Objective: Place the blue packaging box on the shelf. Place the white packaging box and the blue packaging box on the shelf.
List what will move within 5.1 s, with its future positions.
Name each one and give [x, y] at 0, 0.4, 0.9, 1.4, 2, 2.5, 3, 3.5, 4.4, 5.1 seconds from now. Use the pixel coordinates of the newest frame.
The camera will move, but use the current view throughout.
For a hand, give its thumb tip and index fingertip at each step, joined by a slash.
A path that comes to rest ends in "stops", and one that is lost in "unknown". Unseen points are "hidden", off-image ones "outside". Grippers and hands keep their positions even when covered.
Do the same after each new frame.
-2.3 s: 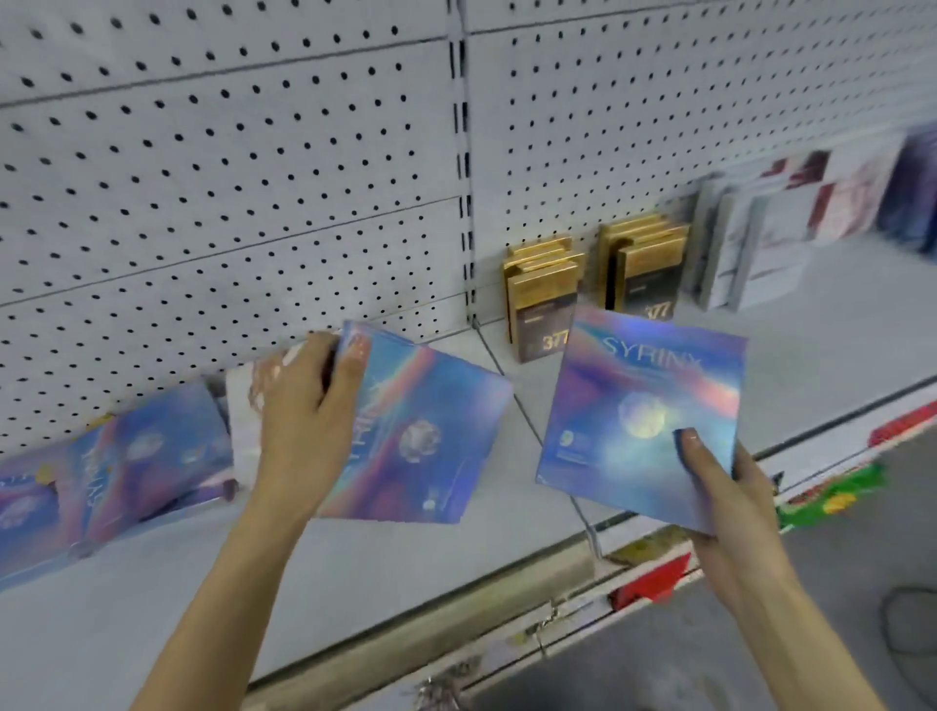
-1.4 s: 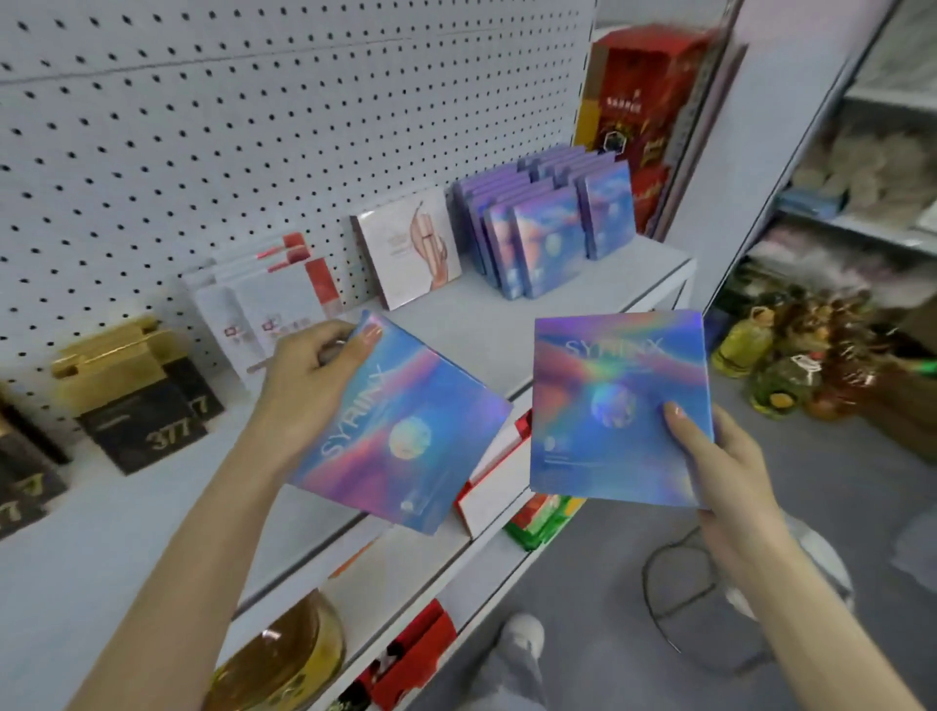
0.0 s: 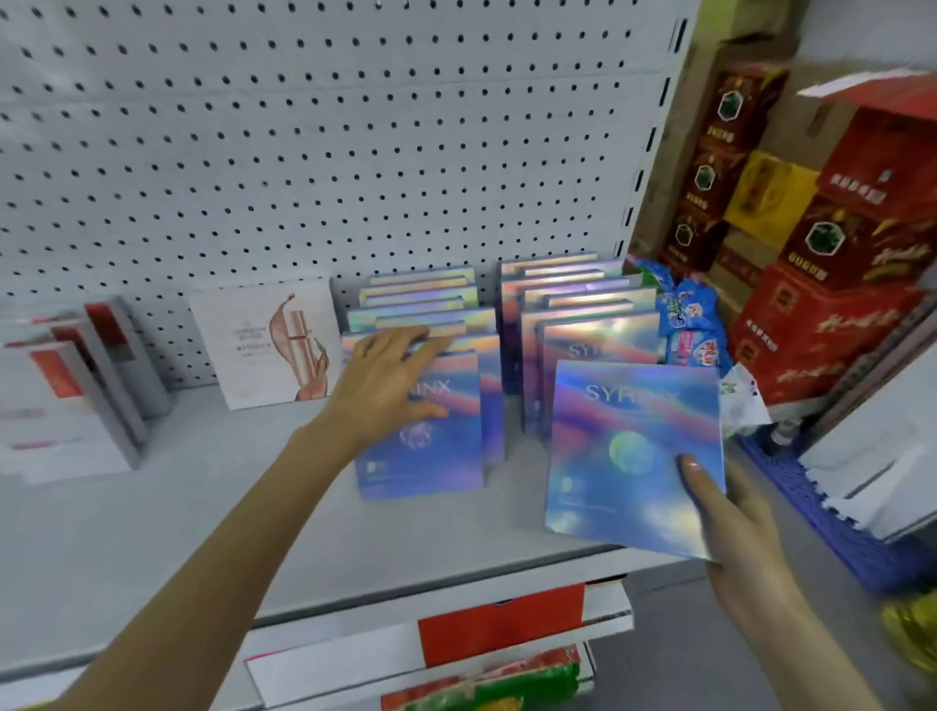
blue holographic SYRINX box: [634, 456] [613, 412] [589, 398] stops
left hand: [444, 412]/[448, 337] [430, 421]/[438, 340] [422, 448]/[432, 409] [436, 500]/[421, 442] outside outside outside outside outside outside
right hand: [679, 459]/[668, 444] [645, 418]/[644, 400] [616, 418]/[649, 386] [600, 455]/[655, 420] outside outside outside outside outside outside

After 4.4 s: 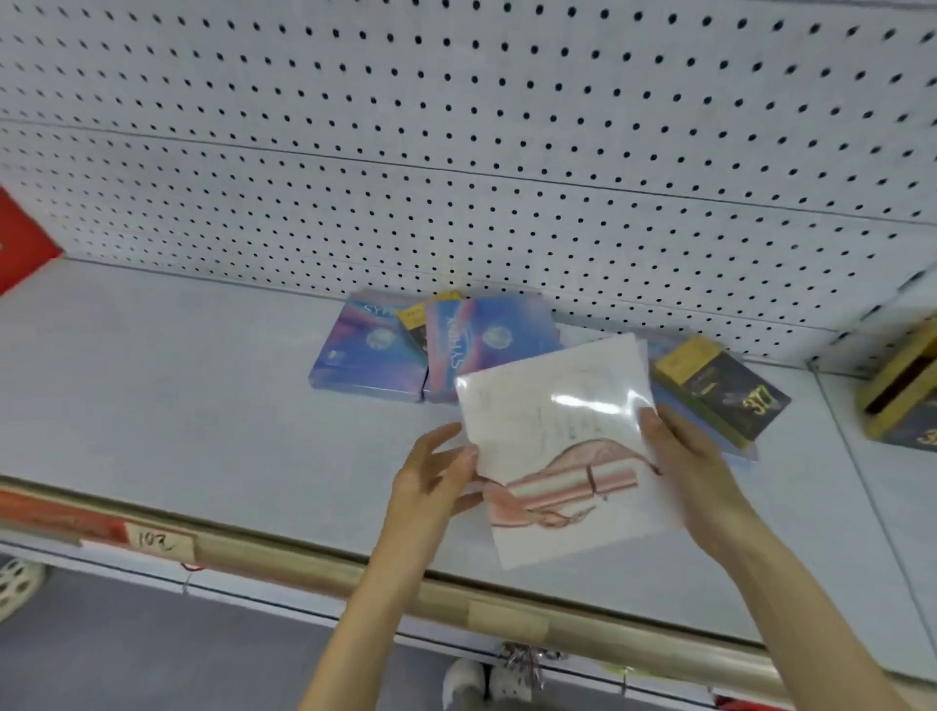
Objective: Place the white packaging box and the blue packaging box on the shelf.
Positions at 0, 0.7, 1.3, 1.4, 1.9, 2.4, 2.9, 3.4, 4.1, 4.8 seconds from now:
white MARUBI box with pink bottle picture: [568, 449] [432, 513] [372, 495] [372, 495] [377, 508] [787, 600] outside outside outside outside
blue holographic SYRINX box: [493, 337] [493, 337] [494, 342] [495, 342] [548, 380] outside outside outside outside outside
left hand: [474, 450]/[462, 426] [374, 506]/[371, 497] [317, 502]/[310, 497] [317, 502]/[312, 497] [323, 519]/[317, 511] [759, 626]/[725, 593] outside outside outside outside
right hand: [644, 408]/[619, 407] [465, 390]/[456, 378] [493, 340]/[546, 297] [493, 339]/[545, 289] [599, 377]/[629, 334] outside outside outside outside outside

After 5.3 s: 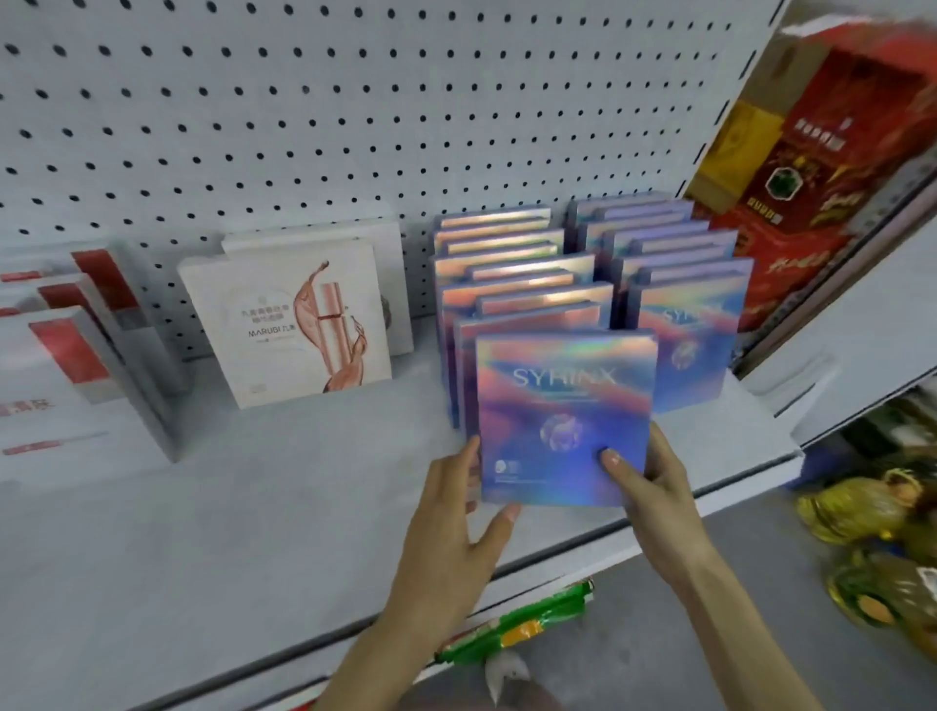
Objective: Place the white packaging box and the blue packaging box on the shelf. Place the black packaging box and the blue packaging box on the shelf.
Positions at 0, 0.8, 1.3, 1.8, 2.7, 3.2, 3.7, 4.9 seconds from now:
blue holographic SYRINX box: [564, 419] [572, 398] [552, 410] stops
left hand: [510, 499]/[488, 434] [539, 489]/[521, 425] outside/[184, 704] unknown
right hand: [599, 447]/[598, 414] [588, 424]/[600, 410] [457, 511]/[485, 452] outside outside outside outside outside

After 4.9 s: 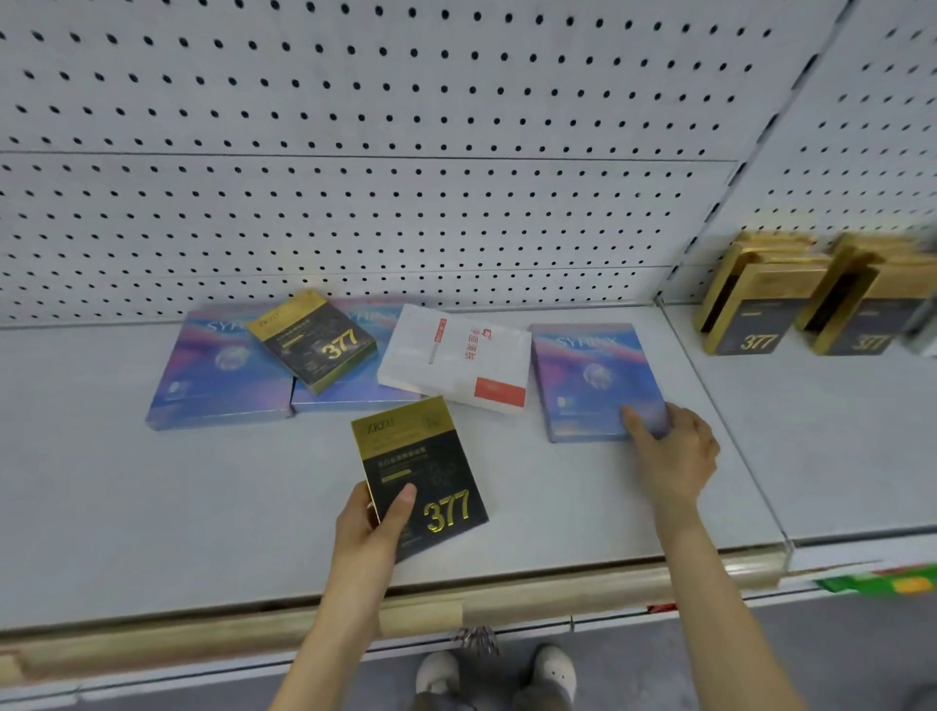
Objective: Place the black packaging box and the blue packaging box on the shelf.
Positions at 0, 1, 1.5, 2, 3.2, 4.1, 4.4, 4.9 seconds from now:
black and gold 377 box: [419, 475] [531, 477] [834, 486] [784, 357] [781, 314] hidden hidden hidden
blue holographic SYRINX box: [597, 381] [753, 450] outside outside outside outside outside outside
left hand: [409, 480]/[408, 471] [534, 480]/[531, 470] [871, 497]/[858, 494] [822, 371]/[805, 370] [886, 333]/[867, 324] outside outside outside
right hand: [626, 410]/[667, 410] [793, 483]/[792, 467] outside outside outside outside outside outside

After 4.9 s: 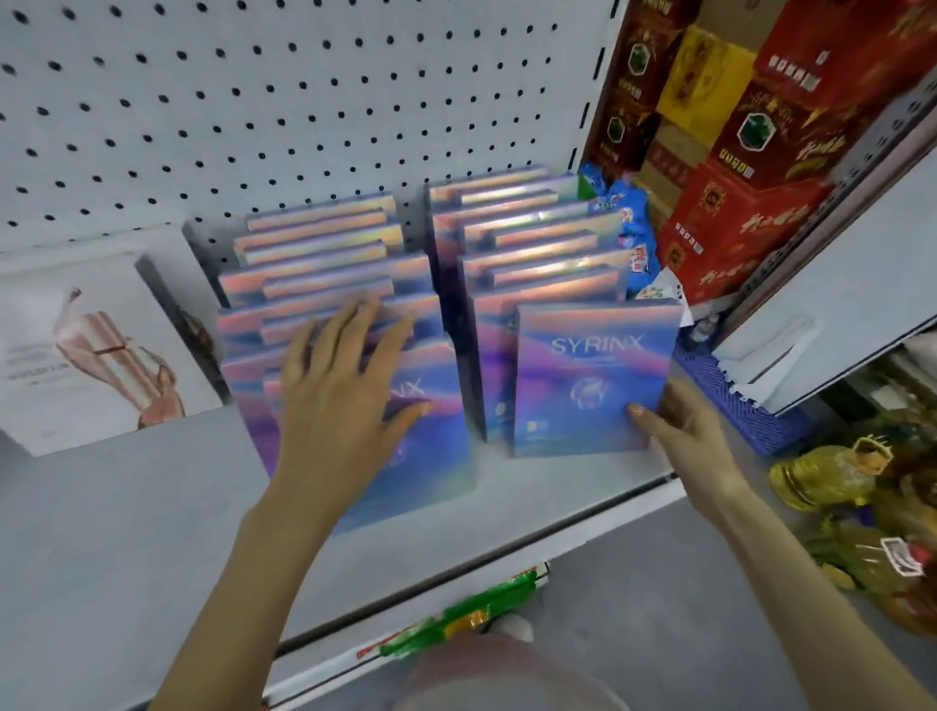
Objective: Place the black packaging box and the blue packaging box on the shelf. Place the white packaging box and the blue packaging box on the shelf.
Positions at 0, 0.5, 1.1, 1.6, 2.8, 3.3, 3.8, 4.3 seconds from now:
blue holographic SYRINX box: [591, 380] [573, 372] stops
left hand: [421, 393]/[397, 317] [414, 417]/[394, 379] outside outside unknown
right hand: [630, 411]/[631, 381] [608, 400]/[624, 371] outside/[380, 638] outside unknown

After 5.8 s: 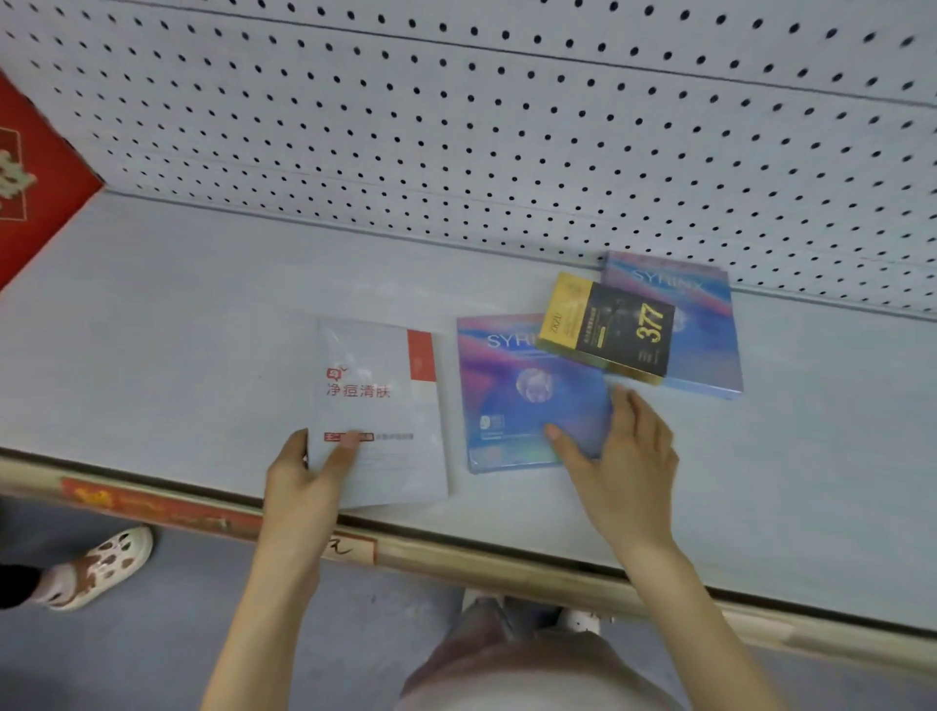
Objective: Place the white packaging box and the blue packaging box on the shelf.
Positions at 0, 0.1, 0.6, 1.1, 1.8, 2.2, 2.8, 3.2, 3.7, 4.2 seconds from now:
white box with red corner: [379, 413] [387, 409] [389, 407] [590, 465] outside outside outside outside outside outside
blue holographic SYRINX box: [534, 391] [533, 392] [534, 401] [800, 572] outside outside outside outside outside outside
left hand: [349, 428]/[349, 418] [361, 423]/[361, 414] [363, 427]/[364, 418] [606, 513]/[613, 497] outside outside outside outside outside outside
right hand: [550, 427]/[608, 393] [556, 432]/[615, 402] [587, 428]/[607, 400] [901, 628]/[907, 587] outside outside outside outside outside outside

